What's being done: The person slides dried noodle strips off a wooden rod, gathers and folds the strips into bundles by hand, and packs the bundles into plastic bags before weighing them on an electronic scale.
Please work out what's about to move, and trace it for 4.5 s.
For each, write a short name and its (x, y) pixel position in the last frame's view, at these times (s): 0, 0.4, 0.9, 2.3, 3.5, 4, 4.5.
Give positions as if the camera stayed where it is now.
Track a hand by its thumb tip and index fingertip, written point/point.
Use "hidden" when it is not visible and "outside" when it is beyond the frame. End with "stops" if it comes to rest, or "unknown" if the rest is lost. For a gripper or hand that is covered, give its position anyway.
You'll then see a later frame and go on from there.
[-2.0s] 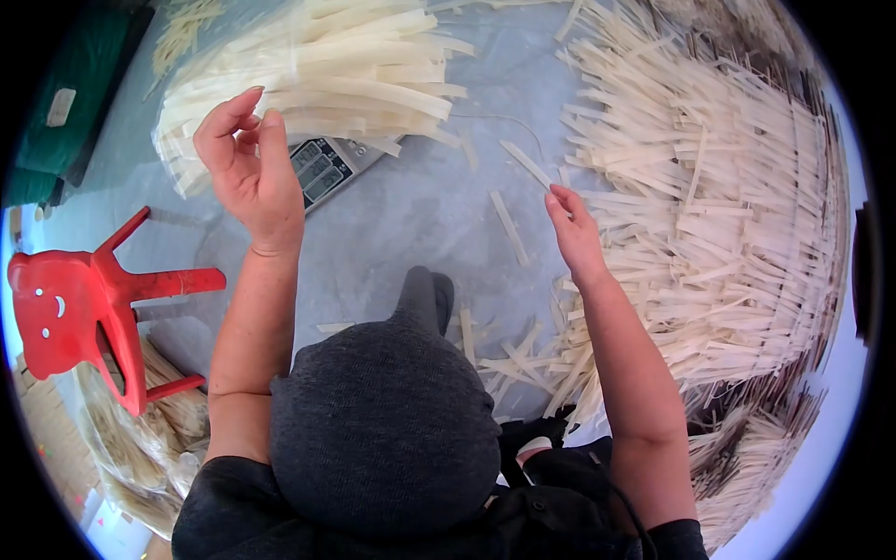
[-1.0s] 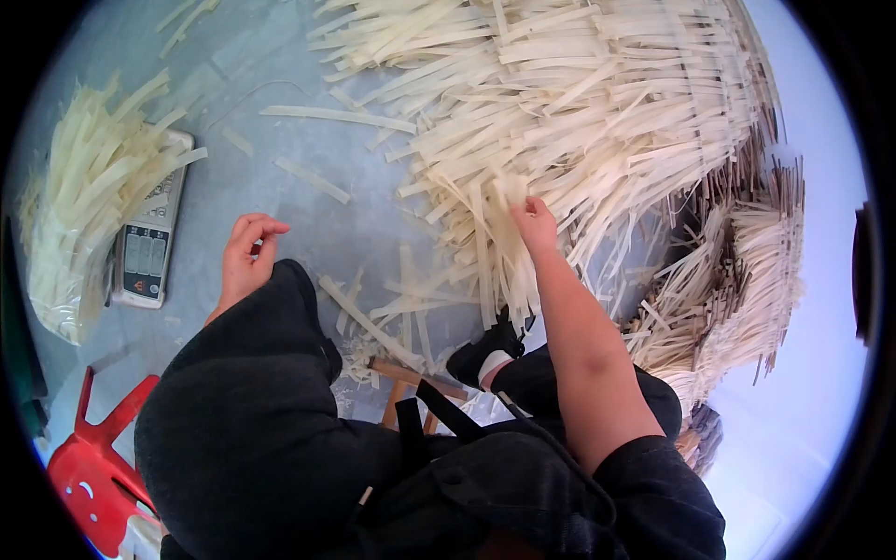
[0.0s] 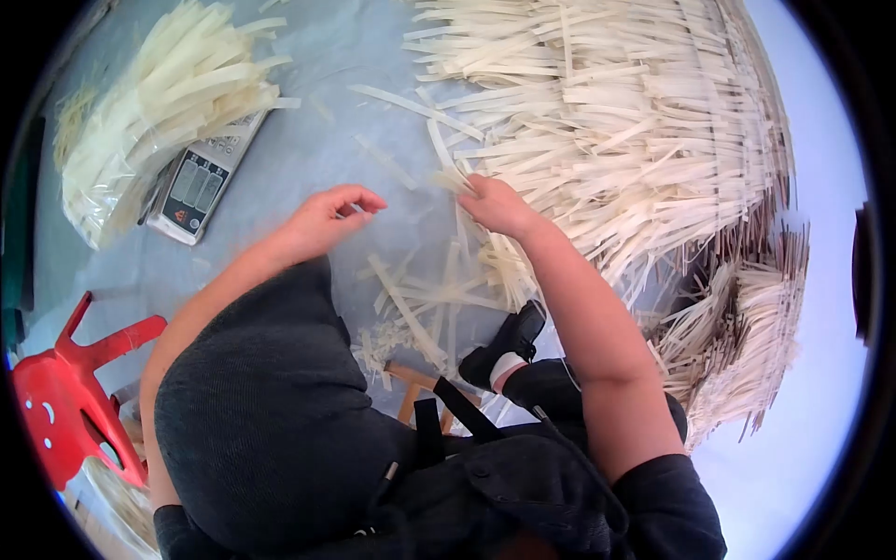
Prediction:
small bunch of dried noodle strips: (490, 238) (499, 266) (476, 237) (215, 92) (126, 73) (126, 73) hidden
left hand: (367, 218)/(380, 206) (353, 232)/(363, 220) (345, 219)/(353, 211) (150, 99)/(155, 89) (99, 119)/(87, 105) (89, 134)/(77, 117) (121, 86)/(116, 86)
right hand: (461, 198)/(468, 194) (448, 199)/(446, 206) (439, 160)/(442, 164) (278, 111)/(268, 85) (155, 45)/(130, 6) outside outside

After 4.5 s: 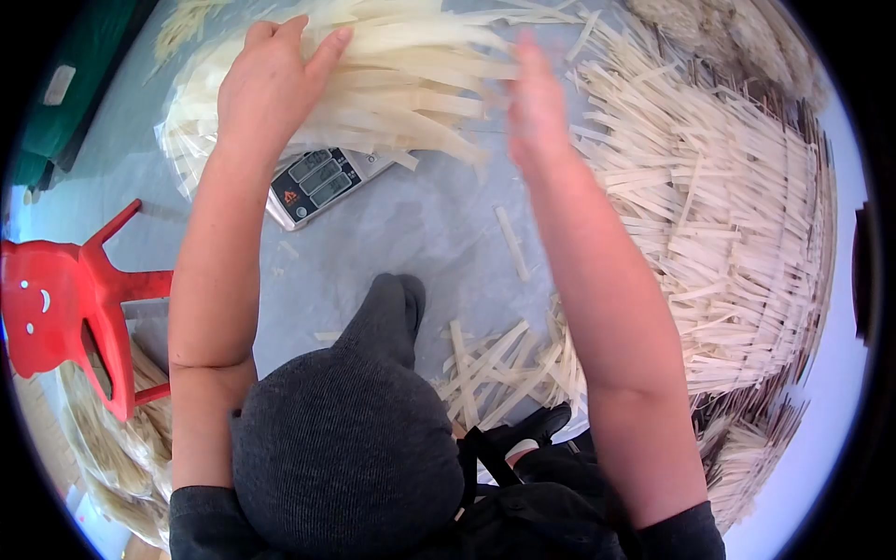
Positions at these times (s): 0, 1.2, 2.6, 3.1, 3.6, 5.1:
clear plastic bag of dried noodles: (333, 90) (634, 313) (510, 319) (620, 390) (555, 331) (558, 352)
left hand: (317, 36)/(303, 27) (777, 352)/(758, 329) (452, 415)/(441, 394) (585, 509)/(577, 491) (493, 399)/(485, 377) (580, 355)/(560, 357)
right hand: (521, 35)/(507, 38) (807, 448)/(827, 342) (576, 350)/(573, 345) (687, 429)/(683, 428) (597, 417)/(594, 407) (649, 378)/(638, 366)

